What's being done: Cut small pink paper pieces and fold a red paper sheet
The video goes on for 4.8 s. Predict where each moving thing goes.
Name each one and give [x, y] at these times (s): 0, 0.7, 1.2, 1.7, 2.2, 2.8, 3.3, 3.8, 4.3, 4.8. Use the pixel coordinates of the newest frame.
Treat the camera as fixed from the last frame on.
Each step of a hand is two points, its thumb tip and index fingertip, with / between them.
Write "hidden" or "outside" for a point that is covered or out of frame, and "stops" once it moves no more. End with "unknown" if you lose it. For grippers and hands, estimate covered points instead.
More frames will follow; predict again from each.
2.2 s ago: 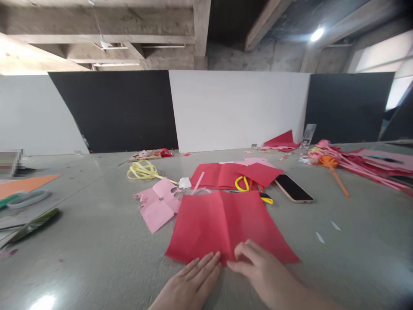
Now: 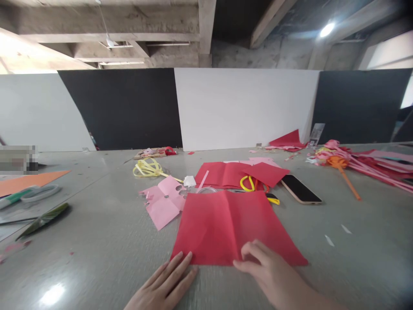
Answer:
right hand: [247, 266]/[234, 268] [247, 265]/[233, 267] [267, 264]/[250, 268] [284, 262]/[281, 266] [280, 262]/[285, 263] [298, 261]/[303, 263] [299, 258]/[302, 261] [295, 268]/[293, 263] [251, 264]/[253, 268] [253, 262]/[253, 265]

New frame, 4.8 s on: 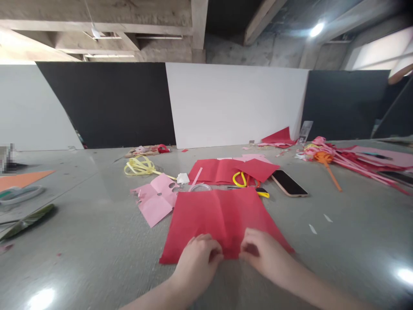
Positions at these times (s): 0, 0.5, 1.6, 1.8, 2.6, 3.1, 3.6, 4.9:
left hand: [215, 253]/[223, 260] [214, 254]/[217, 251] [220, 270]/[225, 252] [209, 252]/[214, 257] [209, 259]/[213, 266] [211, 253]/[217, 260] [208, 254]/[215, 259] [212, 253]/[207, 255]
right hand: [243, 253]/[243, 257] [247, 254]/[246, 251] [246, 254]/[244, 254] [244, 254]/[245, 255] [243, 255]/[246, 260] [241, 254]/[242, 257] [241, 254]/[242, 256] [243, 253]/[250, 250]

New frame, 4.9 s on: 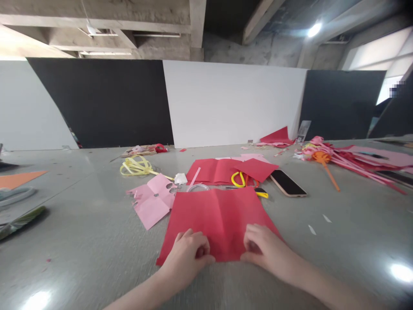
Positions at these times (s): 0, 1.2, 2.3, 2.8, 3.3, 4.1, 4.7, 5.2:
left hand: [210, 256]/[205, 258] [208, 256]/[207, 261] [233, 291]/[245, 272] [236, 293]/[241, 273] [237, 294]/[241, 272] [235, 293]/[240, 271] [230, 293]/[238, 271] [216, 291]/[232, 272]
right hand: [242, 256]/[249, 252] [246, 254]/[255, 253] [246, 254]/[256, 250] [247, 263]/[238, 265] [262, 266]/[242, 259] [254, 271]/[242, 263] [254, 270]/[240, 264] [251, 269]/[239, 262]

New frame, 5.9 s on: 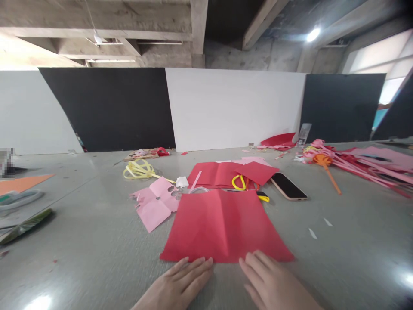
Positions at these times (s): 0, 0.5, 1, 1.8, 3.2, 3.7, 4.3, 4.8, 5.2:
left hand: outside/[219, 273] outside/[190, 272] [153, 292]/[161, 272] [180, 267]/[181, 275] [218, 260]/[224, 270] [218, 261]/[222, 270] [239, 307]/[240, 263] [217, 296]/[232, 265] [223, 292]/[230, 264]
right hand: [252, 273]/[241, 265] [250, 273]/[240, 264] [252, 278]/[237, 266] [253, 259]/[251, 262] [238, 260]/[239, 269] [239, 257]/[239, 265] [240, 255]/[239, 260] [239, 255]/[239, 260] [236, 292]/[226, 253]

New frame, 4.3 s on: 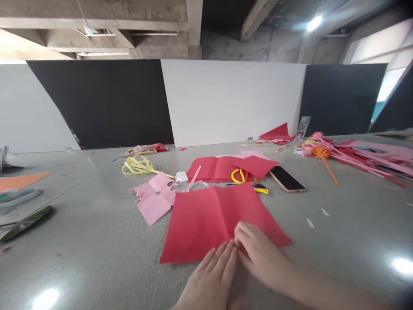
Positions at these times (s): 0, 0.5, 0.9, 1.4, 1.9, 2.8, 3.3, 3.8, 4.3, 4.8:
left hand: [239, 293]/[240, 252] [217, 283]/[232, 255] [223, 280]/[230, 254] [213, 275]/[225, 254] [207, 277]/[223, 253] [231, 289]/[228, 252] outside/[249, 252] [243, 309]/[250, 252] [239, 305]/[248, 252] [239, 309]/[246, 253]
right hand: [239, 245]/[239, 250] [238, 245]/[239, 250] [236, 280]/[226, 244] [254, 272]/[229, 251] [247, 269]/[235, 242] [254, 241]/[260, 237] [258, 240]/[268, 233] [284, 235]/[288, 230] [269, 236]/[265, 234] [272, 239]/[275, 238]

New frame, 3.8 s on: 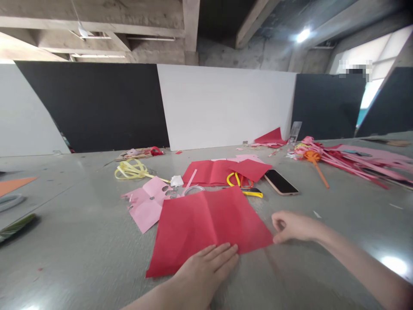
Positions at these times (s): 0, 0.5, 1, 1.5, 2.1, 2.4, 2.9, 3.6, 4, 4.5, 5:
right hand: [279, 240]/[283, 234] [265, 240]/[260, 239] [268, 244]/[271, 243] [265, 245]/[270, 245] [267, 243]/[272, 245] [267, 242]/[273, 245] [266, 243]/[272, 244] [266, 243]/[273, 239] [264, 240]/[262, 234] [246, 256]/[244, 262] [253, 255]/[249, 257]

